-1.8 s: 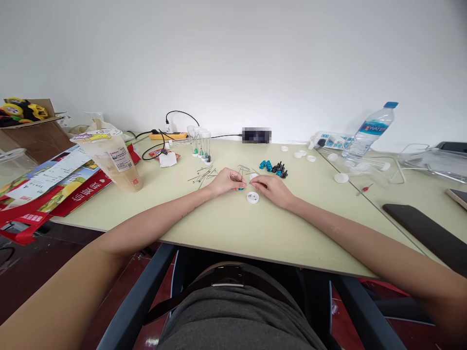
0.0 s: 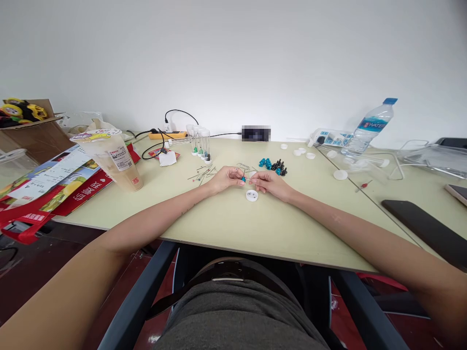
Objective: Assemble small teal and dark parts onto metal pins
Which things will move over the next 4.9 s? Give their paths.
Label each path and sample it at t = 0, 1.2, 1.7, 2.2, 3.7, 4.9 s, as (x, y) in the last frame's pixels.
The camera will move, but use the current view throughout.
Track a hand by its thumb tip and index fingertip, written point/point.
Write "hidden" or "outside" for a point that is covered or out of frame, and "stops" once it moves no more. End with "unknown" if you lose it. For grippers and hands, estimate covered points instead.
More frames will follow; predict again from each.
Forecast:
clear plastic tube: hidden hidden hidden hidden (234, 160) (241, 155)
left hand: (247, 186)/(246, 180) (241, 179)/(238, 177) (242, 184)/(243, 182) (243, 187)/(246, 184) (231, 170)/(230, 161) (239, 176)/(239, 163)
right hand: (253, 181)/(251, 185) (265, 169)/(265, 172) unknown

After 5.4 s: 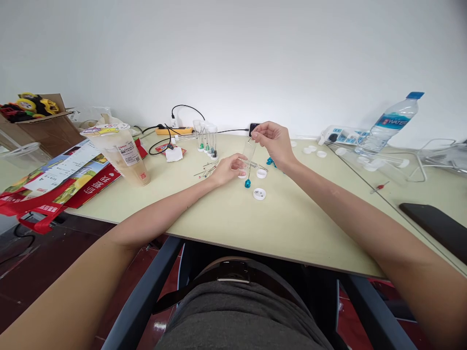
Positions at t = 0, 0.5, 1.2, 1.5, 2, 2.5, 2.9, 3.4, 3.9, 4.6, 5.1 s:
teal part on a metal pin: (247, 183) (247, 183) (247, 183) (247, 183) (247, 183) (248, 181) (249, 174) (251, 171) (256, 173) stops
small dark part: hidden hidden hidden (298, 171) (298, 171) (279, 169) (260, 182) (263, 182) (266, 169) (267, 174) (265, 176)
clear plastic tube: (251, 150) (251, 148) (236, 153) stops
white round cap: (242, 175) (243, 175) (236, 169) (235, 168) hidden hidden hidden hidden hidden hidden hidden
left hand: (246, 174)/(248, 161) (247, 174)/(247, 161) (240, 165)/(237, 154) (231, 148)/(234, 144) (246, 166)/(245, 166) (252, 189)/(251, 184) (248, 174)/(252, 170) (248, 172)/(251, 168) (253, 173)/(256, 169) stops
right hand: (253, 134)/(254, 135) (259, 129)/(257, 130) (280, 152)/(280, 151) (302, 164)/(300, 164) (302, 169)/(299, 168) (283, 167)/(284, 166) (264, 185)/(261, 184) (264, 182)/(264, 182) (270, 173)/(259, 168) (267, 178)/(267, 172) (267, 179)/(266, 173)

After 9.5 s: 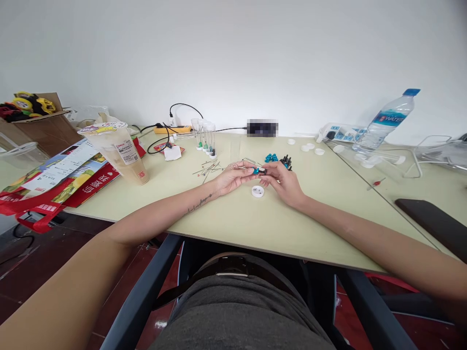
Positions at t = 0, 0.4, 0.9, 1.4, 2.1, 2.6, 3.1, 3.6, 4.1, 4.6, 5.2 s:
right hand: (265, 177)/(264, 170) (265, 178)/(269, 175) (264, 178)/(267, 176) (265, 175)/(267, 180) (267, 171)/(263, 168) (265, 174)/(261, 172) (264, 174)/(262, 168) (264, 174)/(263, 175) (264, 175)/(263, 166) (265, 174)/(263, 174) (264, 175)/(262, 171)

